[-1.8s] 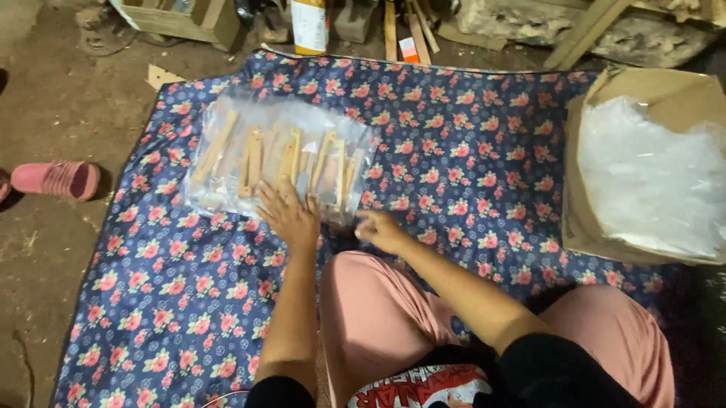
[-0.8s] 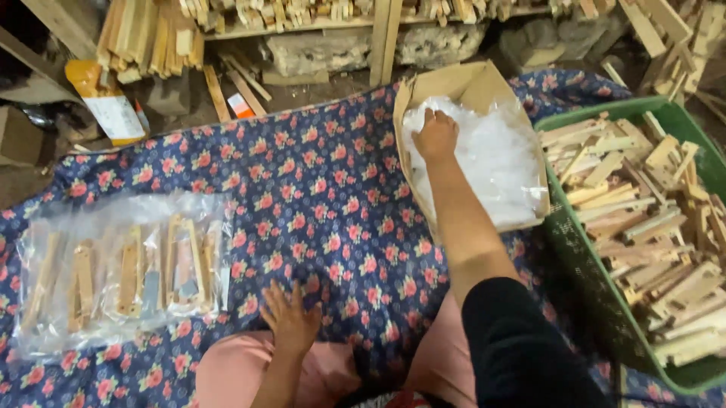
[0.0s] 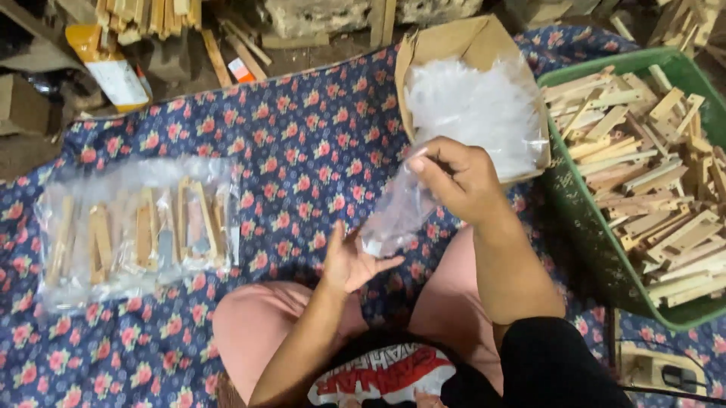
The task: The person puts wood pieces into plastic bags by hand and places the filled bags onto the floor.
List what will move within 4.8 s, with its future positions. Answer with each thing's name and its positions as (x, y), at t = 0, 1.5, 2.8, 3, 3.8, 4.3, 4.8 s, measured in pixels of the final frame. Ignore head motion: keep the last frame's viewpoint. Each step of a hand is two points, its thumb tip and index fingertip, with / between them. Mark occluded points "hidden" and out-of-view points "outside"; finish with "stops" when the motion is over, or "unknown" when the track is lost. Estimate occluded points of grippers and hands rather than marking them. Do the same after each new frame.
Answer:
clear plastic bag: (399, 207) (392, 237) (369, 247) (366, 238) (372, 255) (376, 249) (393, 239)
left hand: (336, 220)/(378, 214) (332, 262)/(325, 263) (273, 260)/(287, 257) (277, 241)/(288, 237) (366, 249)/(366, 250) (364, 250)/(365, 246) (388, 229)/(390, 216)
right hand: (414, 161)/(414, 168) (462, 190)/(453, 193) (444, 203)/(443, 215) (437, 201)/(440, 218) (386, 249)/(394, 249) (400, 246)/(398, 241) (605, 127)/(617, 115)

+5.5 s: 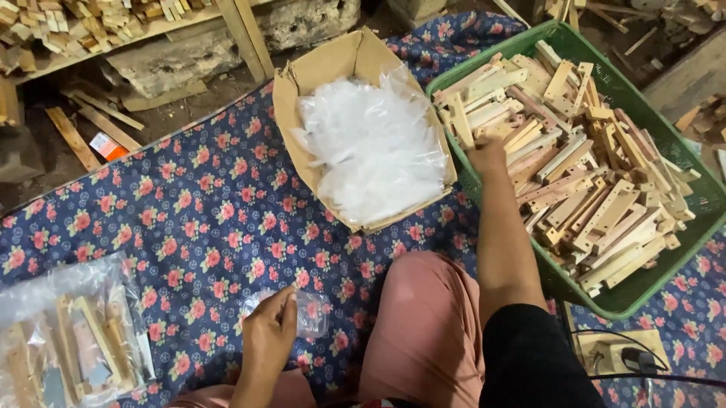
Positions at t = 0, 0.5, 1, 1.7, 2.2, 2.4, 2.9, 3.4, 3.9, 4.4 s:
clear plastic bag: (303, 313) (293, 325) (279, 369) (263, 401) (277, 404) (274, 391) (249, 393) outside outside outside
pair of pale wood pieces: (461, 119) (497, 108) (533, 159) (301, 385) (296, 392) (282, 398) outside outside outside outside
left hand: (291, 303)/(288, 290) (280, 316)/(277, 304) (264, 357)/(265, 343) (238, 377)/(242, 363) (268, 372)/(280, 366) (256, 362)/(269, 359) (227, 369)/(238, 352) (153, 406)/(161, 387) outside/(252, 400) outside/(177, 406)
right hand: (469, 151)/(473, 147) (479, 136)/(481, 135) (526, 173)/(534, 171) (342, 399)/(322, 373) (312, 388)/(283, 382) (286, 363)/(281, 360) (265, 371)/(257, 374) outside (152, 406)/(122, 375) (254, 407)/(248, 401)

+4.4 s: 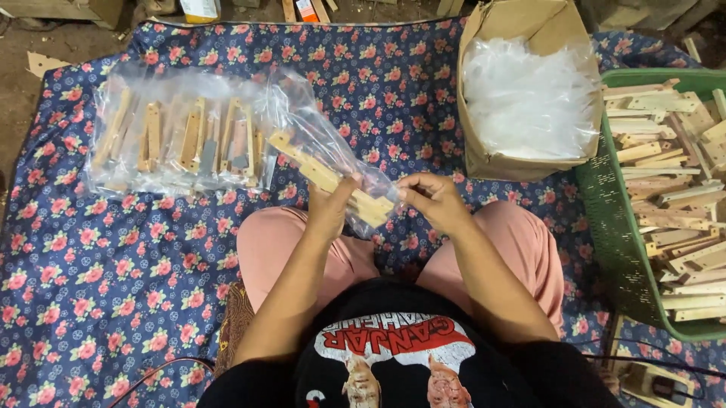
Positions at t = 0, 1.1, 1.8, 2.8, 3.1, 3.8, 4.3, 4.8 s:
clear plastic bag: (327, 155) (378, 182) (400, 175) (251, 103) (220, 129) (245, 123) (282, 137) (282, 137)
pair of pale wood pieces: (331, 179) (356, 208) (383, 199) (245, 138) (215, 139) (241, 130) (282, 141) (282, 141)
left hand: (360, 172)/(343, 168) (377, 232)/(369, 222) (352, 240)/(360, 226) (243, 180)/(250, 170) (221, 165)/(218, 166) (244, 154)/(248, 164) (249, 171)/(242, 177) (356, 183)/(352, 175)
right hand: (399, 195)/(397, 189) (400, 134)/(402, 130) (396, 118)/(395, 115) outside (220, 68)/(212, 63) (242, 139)/(237, 121) (421, 117)/(418, 111) (520, 87)/(525, 80)

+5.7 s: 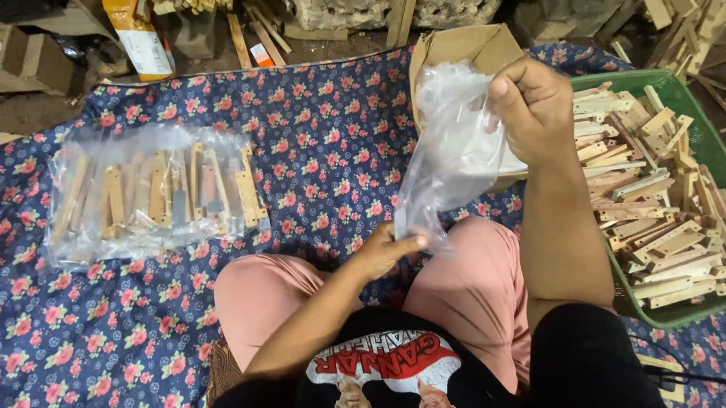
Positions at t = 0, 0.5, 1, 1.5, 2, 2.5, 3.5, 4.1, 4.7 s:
clear plastic bag: (445, 170) (386, 217) (359, 225) (334, 240) (358, 246) (340, 242) (426, 224) (431, 220) (399, 230)
left hand: (421, 244)/(426, 239) (349, 260)/(346, 256) (327, 233)/(322, 232) (361, 257)/(359, 252) (357, 253)/(353, 242) (376, 250)/(376, 251) (377, 231)/(386, 230) (367, 234)/(364, 235) (361, 233)/(350, 224)
right hand: (494, 84)/(496, 95) (444, 166)/(445, 165) (398, 226)/(398, 221) (362, 246)/(362, 241) (366, 240)/(365, 232) (376, 251)/(380, 255) (449, 193)/(437, 196) (540, 174)/(519, 168) (434, 216)/(435, 190)

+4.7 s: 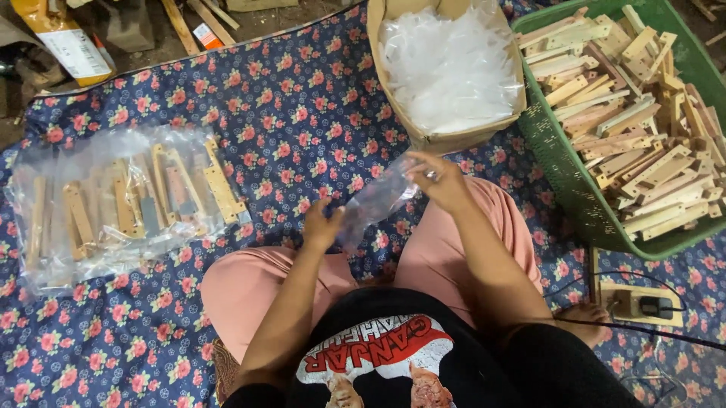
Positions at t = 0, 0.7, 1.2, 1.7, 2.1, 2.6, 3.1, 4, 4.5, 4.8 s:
clear plastic bag: (378, 201) (411, 183) (423, 195) (375, 156) (375, 152) (377, 153) (367, 173) (359, 201) (354, 213) (330, 202)
pair of reddish and tan wood pieces: hidden hidden hidden (599, 142) (598, 137) (610, 146) (449, 134) (361, 180) (342, 195) (329, 205)
left hand: (342, 209)/(330, 202) (397, 196)/(393, 187) (405, 186)/(407, 181) (345, 148)/(346, 140) (351, 151)/(350, 144) (355, 147)/(354, 145) (350, 151)/(348, 152) (351, 160)/(353, 159) (348, 179)/(352, 177) (306, 194)/(306, 178)
right hand: (409, 180)/(406, 153) (421, 177)/(426, 139) (651, 125)/(660, 125) (663, 132)/(645, 134) (628, 127)/(662, 129) (669, 143)/(667, 140) (477, 130)/(528, 110) (367, 184)/(365, 177) (356, 217)/(375, 215) (346, 206)/(354, 201)

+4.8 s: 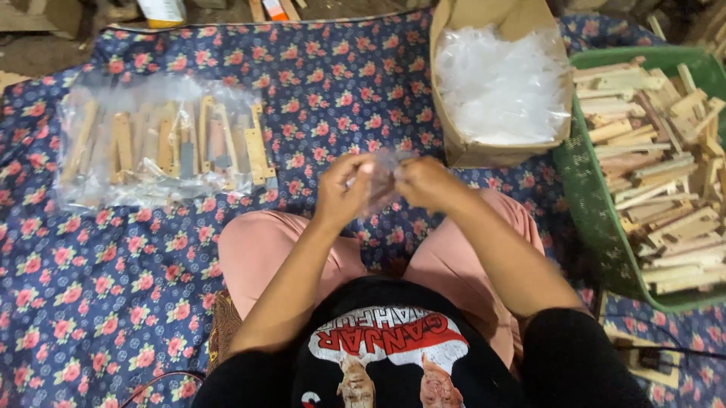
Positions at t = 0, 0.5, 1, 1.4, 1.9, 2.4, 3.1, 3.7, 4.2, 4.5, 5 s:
clear plastic bag: (383, 181) (365, 161) (387, 185) (374, 184) (330, 195) (211, 165) (131, 127) (104, 126) (88, 128) (94, 123) (108, 124)
pair of reddish and tan wood pieces: (382, 184) (361, 199) (376, 215) (361, 209) (323, 215) (210, 173) (128, 130) (104, 130) (87, 129) (94, 126) (106, 126)
pile of bagged wood pieces: (161, 141) (161, 141) (161, 141) (161, 141) (161, 141) (161, 141) (138, 137) (111, 140) (105, 135) (114, 134) (123, 135)
left hand: (367, 166)/(370, 152) (347, 228)/(348, 219) (375, 252)/(380, 230) (363, 244)/(357, 231) (322, 254)/(313, 242) (228, 208)/(213, 208) (210, 178)/(167, 155) (172, 185)/(130, 159) (170, 185)/(118, 174) (130, 199)/(112, 218) (72, 190)/(84, 209)
right hand: (396, 190)/(403, 187) (393, 132)/(384, 127) (390, 91)/(413, 104) (373, 155)/(376, 131) (353, 127)/(359, 124) (236, 182)/(236, 169) (209, 150)/(236, 127) (175, 158)/(196, 138) (168, 152)/(199, 126) (169, 145)/(199, 122) (177, 168)/(191, 139)

